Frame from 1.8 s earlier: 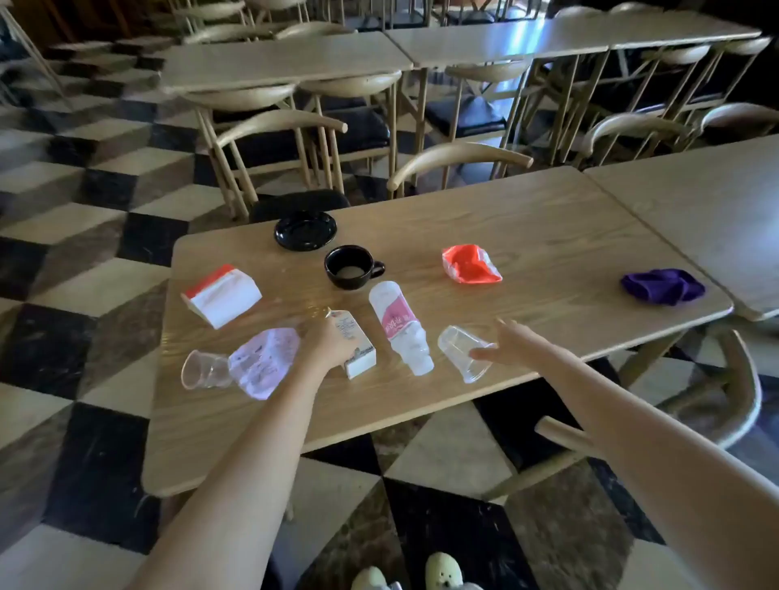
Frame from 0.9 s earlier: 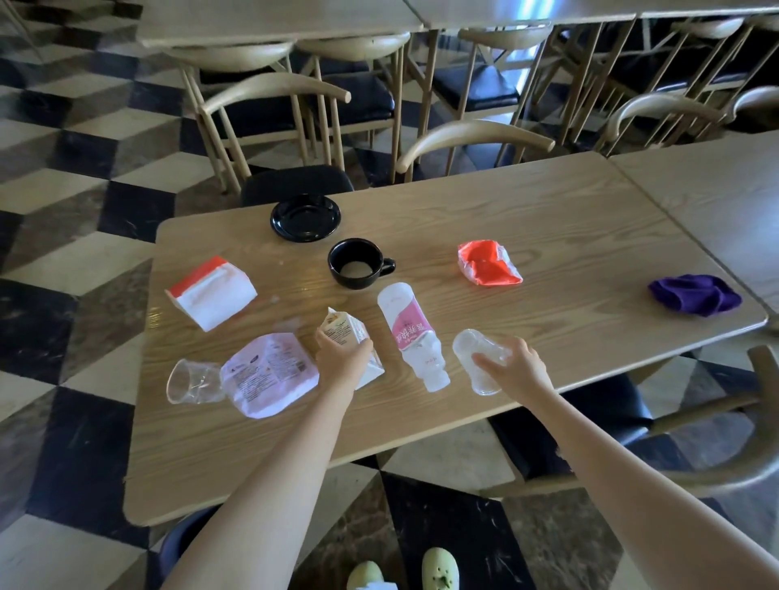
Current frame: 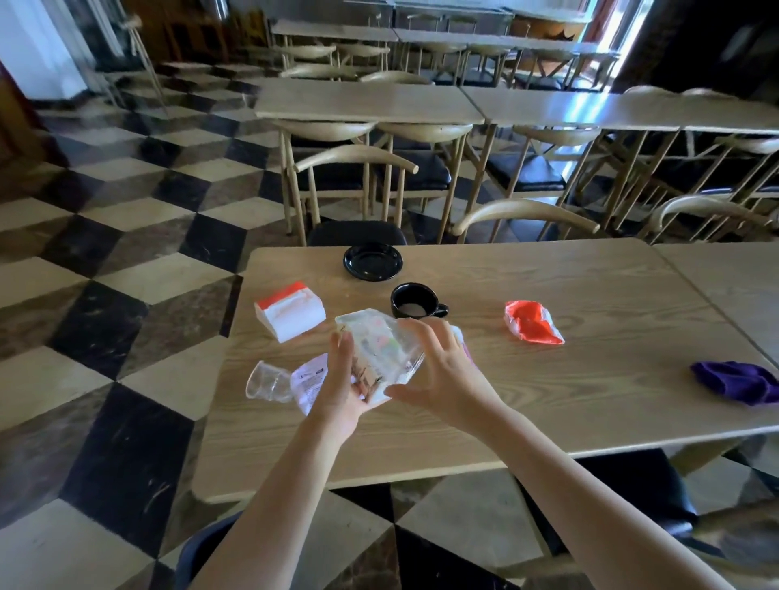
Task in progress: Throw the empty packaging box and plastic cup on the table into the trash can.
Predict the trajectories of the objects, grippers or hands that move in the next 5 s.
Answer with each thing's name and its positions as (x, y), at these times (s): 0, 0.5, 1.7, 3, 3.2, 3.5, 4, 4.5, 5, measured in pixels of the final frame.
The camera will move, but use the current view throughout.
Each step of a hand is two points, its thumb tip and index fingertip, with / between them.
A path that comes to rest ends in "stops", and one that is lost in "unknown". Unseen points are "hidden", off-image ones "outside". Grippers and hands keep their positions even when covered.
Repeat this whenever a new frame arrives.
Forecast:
white drink carton: (370, 356) (416, 331) (413, 321) (285, 356) (216, 385) (28, 522) outside outside outside
clear plastic cup: (392, 344) (485, 291) (529, 301) (423, 240) (300, 277) (86, 399) (81, 583) (214, 572) hidden
red packaging bag: (533, 322) (533, 322) (527, 324) (393, 277) (279, 318) (100, 438) outside (256, 587) (261, 576)
left hand: (351, 329)/(371, 340) (429, 318)/(410, 308) (427, 313)/(414, 300) (295, 341)/(275, 326) (219, 371)/(201, 354) (13, 510)/outside outside outside outside
right hand: (385, 385)/(397, 315) (482, 315)/(505, 281) (531, 305)/(539, 306) (423, 263)/(433, 229) (301, 304)/(314, 268) (99, 430)/(119, 376) outside/(97, 553) outside/(224, 553) outside/(215, 588)

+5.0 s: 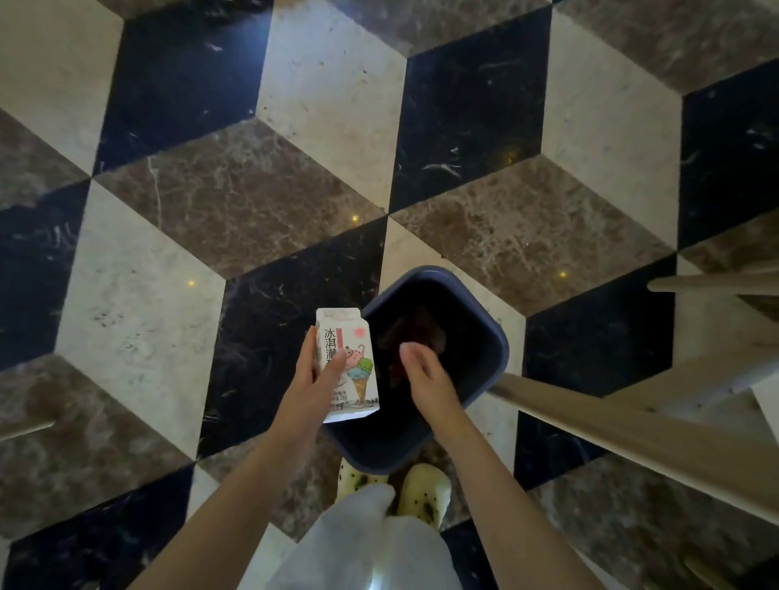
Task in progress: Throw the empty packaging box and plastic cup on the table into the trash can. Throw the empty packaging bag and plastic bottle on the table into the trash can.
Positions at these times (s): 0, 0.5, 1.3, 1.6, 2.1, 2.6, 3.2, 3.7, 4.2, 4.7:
white drink carton: (347, 364) (415, 367) (380, 370) stops
left hand: (344, 350)/(319, 324) (357, 383)/(324, 329) (349, 416)/(325, 327) (306, 434)/(293, 296) unknown
right hand: (400, 347)/(402, 341) (408, 377)/(440, 353) (394, 420)/(423, 348) (407, 461)/(464, 305) unknown

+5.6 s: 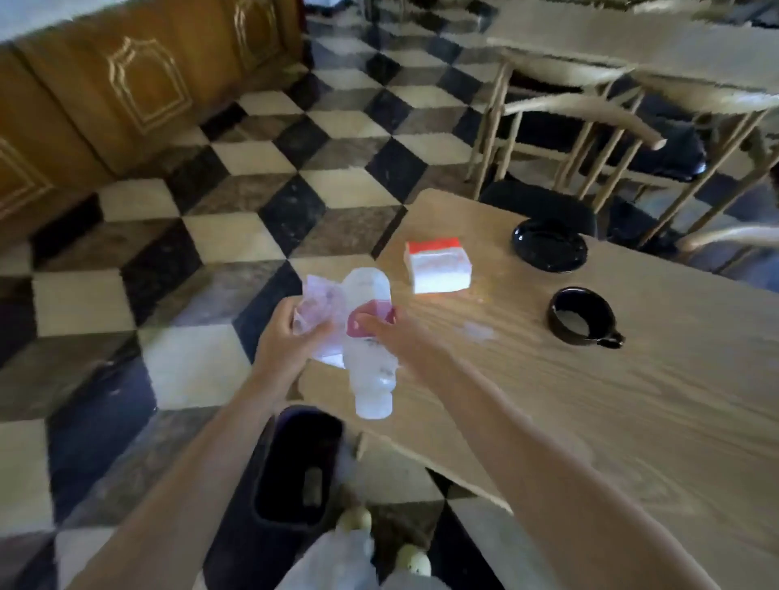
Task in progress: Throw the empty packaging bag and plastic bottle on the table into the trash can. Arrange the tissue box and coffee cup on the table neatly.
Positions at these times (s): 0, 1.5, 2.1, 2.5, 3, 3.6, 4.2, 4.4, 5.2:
clear plastic cup: (310, 319) (253, 503) (269, 502) (275, 491) hidden hidden hidden hidden hidden
pale purple packaging bag: (324, 316) (290, 501) (296, 459) (296, 459) (296, 459) (296, 459) hidden hidden hidden
white bottle with pink label: (369, 342) (316, 461) (316, 461) (316, 461) (316, 461) (316, 461) hidden hidden hidden
left hand: (338, 320)/(324, 305) (259, 486)/(258, 491) (266, 486)/(270, 494) (259, 492)/(260, 488) (274, 518)/(254, 494) (213, 427)/(203, 402) (291, 268)/(294, 228) (369, 260)/(374, 210) (493, 224)/(487, 180)
right hand: (362, 321)/(367, 328) (274, 472)/(283, 477) (269, 489)/(279, 474) (272, 488)/(278, 481) (288, 490)/(302, 466) (215, 432)/(240, 399) (352, 277)/(369, 257) (440, 277)/(467, 243) (562, 241)/(585, 208)

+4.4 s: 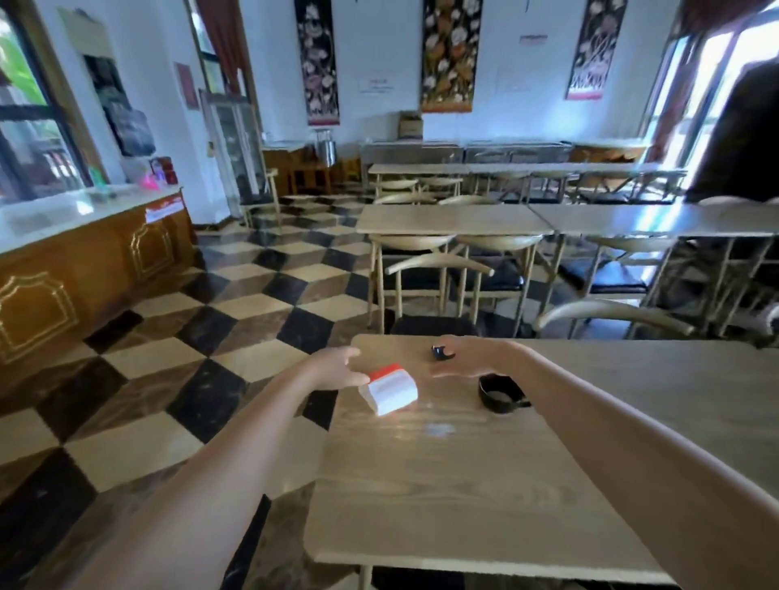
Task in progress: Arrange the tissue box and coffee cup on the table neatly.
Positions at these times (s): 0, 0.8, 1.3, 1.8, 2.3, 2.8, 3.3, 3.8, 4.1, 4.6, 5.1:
red and white tissue pack: (388, 389) (388, 389) (391, 387) (388, 405) (425, 351) (571, 362) (660, 388) (662, 391) (670, 385) stops
left hand: (372, 377)/(360, 347) (435, 337)/(419, 313) (381, 368)/(358, 362) (372, 374)/(371, 388) (414, 327)/(405, 330) (563, 332)/(560, 331) (645, 366)/(654, 362) (655, 366)/(648, 363) (628, 356)/(617, 348) (502, 353)/(494, 345) (481, 387)/(481, 382)
right hand: (424, 371)/(428, 350) (477, 336)/(480, 316) (421, 353)/(422, 352) (393, 371)/(396, 376) (436, 323)/(436, 326) (590, 334)/(590, 335) (679, 360)/(676, 362) (680, 366)/(689, 368) (647, 355)/(650, 352) (545, 369)/(541, 369) (524, 391)/(522, 403)

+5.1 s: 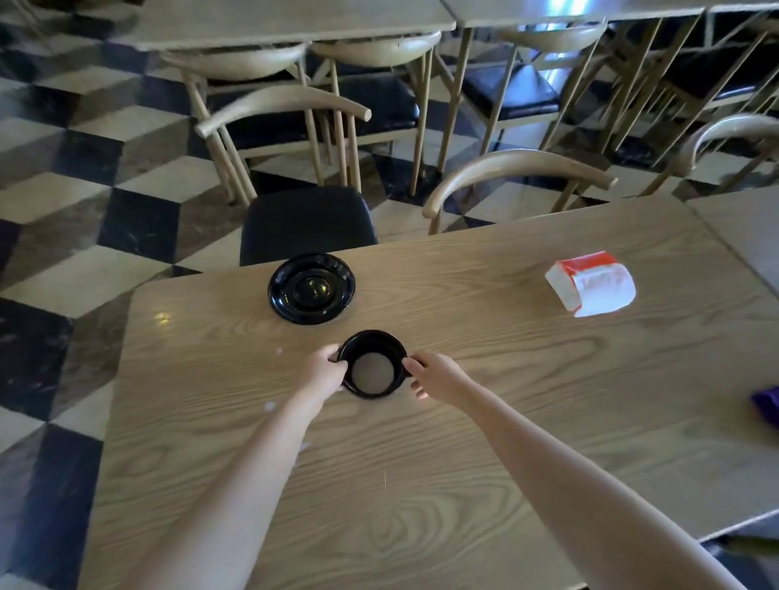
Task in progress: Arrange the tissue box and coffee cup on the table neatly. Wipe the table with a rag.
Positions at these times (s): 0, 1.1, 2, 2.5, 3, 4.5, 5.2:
black coffee cup: (372, 364) (299, 253) (307, 275) (323, 278) (460, 257) (719, 312) (719, 312)
black saucer: (312, 288) (312, 288) (314, 298) (329, 299) (457, 282) (702, 328) (702, 328)
dark purple rag: (768, 404) (768, 404) (768, 404) (768, 404) (768, 404) (768, 404) (687, 444)
left hand: (341, 366)/(345, 348) (277, 259)/(278, 250) (274, 265)/(270, 268) (292, 270)/(278, 277) (428, 250)/(424, 253) (675, 320)/(654, 318) (725, 428)/(727, 407)
right hand: (405, 359)/(404, 376) (330, 238)/(327, 240) (335, 257)/(338, 258) (352, 261)/(346, 266) (494, 244)/(483, 250) outside (731, 398)/(728, 393)

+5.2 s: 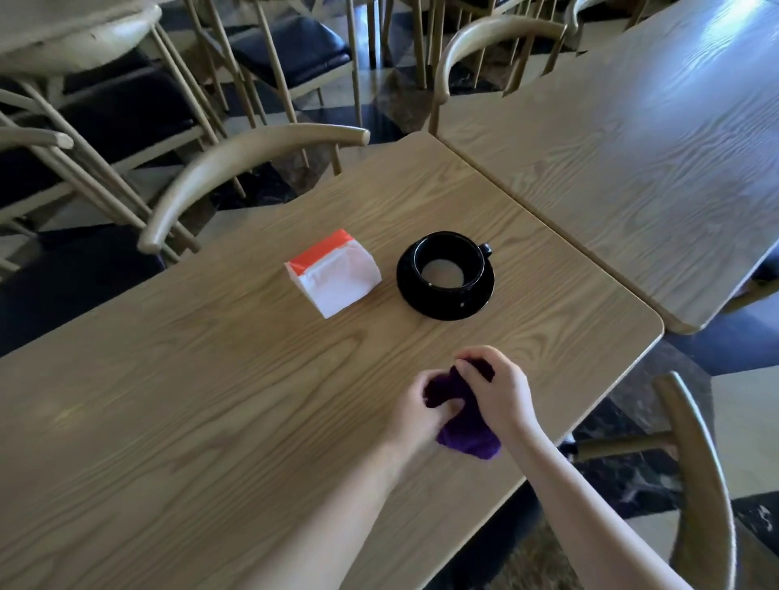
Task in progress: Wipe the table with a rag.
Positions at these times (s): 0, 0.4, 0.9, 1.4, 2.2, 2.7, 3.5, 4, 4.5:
dark purple rag: (464, 411) (377, 413) (322, 384) (326, 453) outside outside outside outside outside
left hand: (460, 401)/(458, 376) (331, 426)/(324, 400) (275, 412)/(266, 390) (260, 497)/(252, 470) outside outside outside outside outside
right hand: (461, 364)/(455, 361) (373, 420)/(378, 379) (295, 376)/(310, 339) (316, 462)/(308, 424) outside outside outside outside outside

